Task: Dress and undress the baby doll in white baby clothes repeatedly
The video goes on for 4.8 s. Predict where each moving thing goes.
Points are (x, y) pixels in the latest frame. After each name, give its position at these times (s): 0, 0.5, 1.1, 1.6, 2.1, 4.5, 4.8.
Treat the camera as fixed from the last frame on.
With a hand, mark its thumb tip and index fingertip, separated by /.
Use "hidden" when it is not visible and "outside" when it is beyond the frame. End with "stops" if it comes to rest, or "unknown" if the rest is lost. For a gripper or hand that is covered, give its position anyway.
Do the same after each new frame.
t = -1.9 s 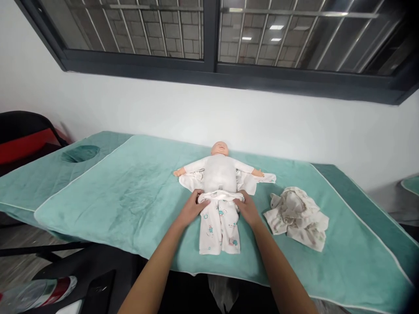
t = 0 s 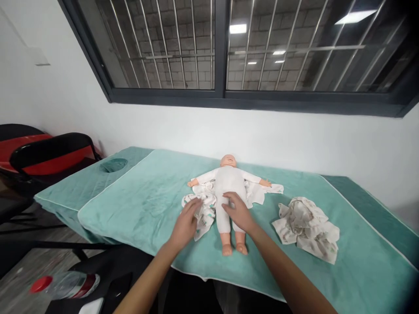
baby doll: (230, 186) (229, 184) (232, 184) (198, 168) hidden (179, 166) (179, 166)
white baby pants with teal print: (204, 212) (195, 210) (201, 207) (201, 207) (201, 207) hidden hidden
left hand: (195, 214)/(205, 200) (218, 193)/(216, 192) (227, 178)/(228, 180) (189, 162)/(195, 168) unknown
right hand: (225, 201)/(223, 193) (233, 168)/(240, 162) (232, 165)/(229, 165) (202, 149)/(202, 152) (199, 158)/(202, 164) (306, 247)/(300, 240) (311, 220)/(319, 211)

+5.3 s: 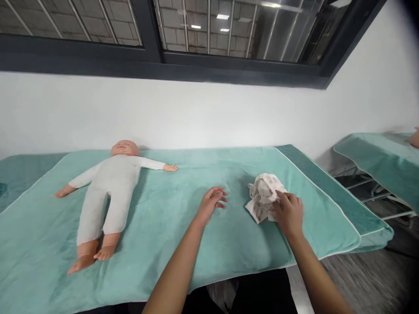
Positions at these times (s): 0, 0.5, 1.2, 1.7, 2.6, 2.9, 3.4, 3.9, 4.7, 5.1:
cream baby shirt with brown print: (257, 209) (257, 209) (257, 209) (257, 209) (265, 206) (222, 199) (206, 222) outside (179, 246) (201, 276)
cream baby pants with brown print: (268, 190) (218, 194) (252, 193) (303, 197) (307, 200) stops
left hand: (223, 193)/(224, 191) (205, 190)/(216, 186) (207, 193)/(208, 184) (210, 193)/(210, 187) (217, 194)/(219, 189) (220, 199)/(220, 185) (199, 220)/(195, 225) (145, 234)/(151, 229) (170, 230)/(172, 219) (198, 235)/(209, 231)
right hand: (274, 201)/(275, 192) (231, 212)/(239, 189) (285, 187)/(277, 183) (305, 193)/(311, 185) (270, 188)/(270, 189) (241, 178)/(239, 173) (231, 182)/(230, 183) outside (232, 209)/(236, 213) (211, 233)/(210, 232)

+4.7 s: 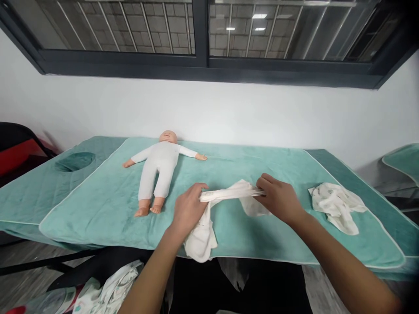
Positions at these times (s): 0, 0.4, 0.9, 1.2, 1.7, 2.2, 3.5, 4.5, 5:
cream baby shirt with brown print: (219, 202) (238, 217) (243, 199) (238, 192) (234, 186) (233, 176) (233, 175) (230, 174) (229, 175)
left hand: (207, 197)/(209, 189) (233, 199)/(241, 198) (193, 186)/(203, 182) (196, 187)/(199, 186) (211, 165)/(205, 162) (211, 162)/(209, 156) (225, 163)/(226, 162) (225, 164)/(224, 157) (225, 165)/(222, 159)
right hand: (259, 191)/(263, 194) (241, 202)/(241, 201) (276, 193)/(278, 191) (291, 195)/(287, 188) (257, 169)/(263, 175) (255, 160)/(258, 160) (237, 177)/(233, 169) (230, 169)/(231, 163) (230, 169)/(232, 162)

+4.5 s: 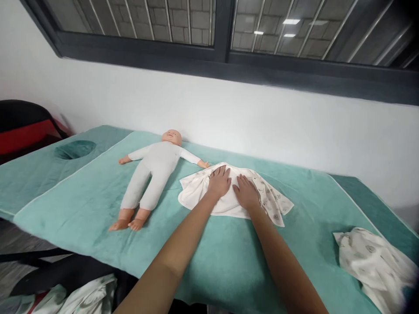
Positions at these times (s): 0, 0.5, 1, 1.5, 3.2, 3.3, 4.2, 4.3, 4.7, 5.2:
baby doll: (161, 160) (161, 160) (161, 160) (161, 160) (158, 157) (161, 156) (243, 194) (245, 192) (245, 192) (250, 191)
cream baby shirt with brown print: (233, 193) (232, 194) (233, 196) (231, 196) (217, 195) (217, 195) (217, 195) (214, 195) (211, 198) (205, 192)

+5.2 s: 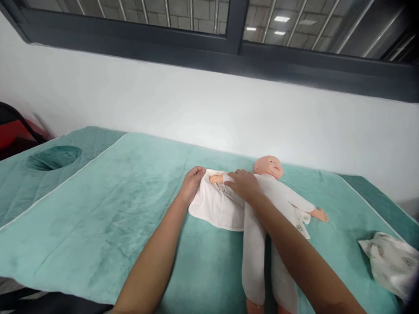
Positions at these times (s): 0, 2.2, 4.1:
baby doll: (272, 201) (242, 199) (242, 199)
cream baby shirt with brown print: (223, 205) (267, 204) hidden
left hand: (208, 171)/(206, 175) (277, 187)/(277, 186) unknown
right hand: (226, 181)/(230, 178) (267, 193)/(257, 180) (301, 224)/(276, 204)

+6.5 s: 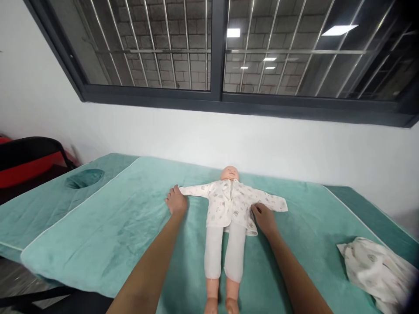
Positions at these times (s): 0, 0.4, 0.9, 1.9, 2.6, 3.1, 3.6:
cream baby shirt with brown print: (230, 205) (227, 207) (233, 207) (269, 263) stops
cream baby pants with brown print: (380, 271) (380, 271) (380, 271) (307, 225) (244, 197) (223, 214) (227, 214)
left hand: (181, 193)/(178, 186) (179, 194)/(179, 188) (181, 193)/(181, 191) (212, 206)/(219, 194) (223, 186)/(220, 185) (227, 193)/(225, 190) (222, 197)/(223, 183)
right hand: (253, 205)/(254, 213) (251, 207)/(251, 215) (260, 215)/(258, 216) (310, 213)/(307, 212) (285, 163)/(289, 177) (235, 235)/(228, 230) (229, 217)/(219, 216)

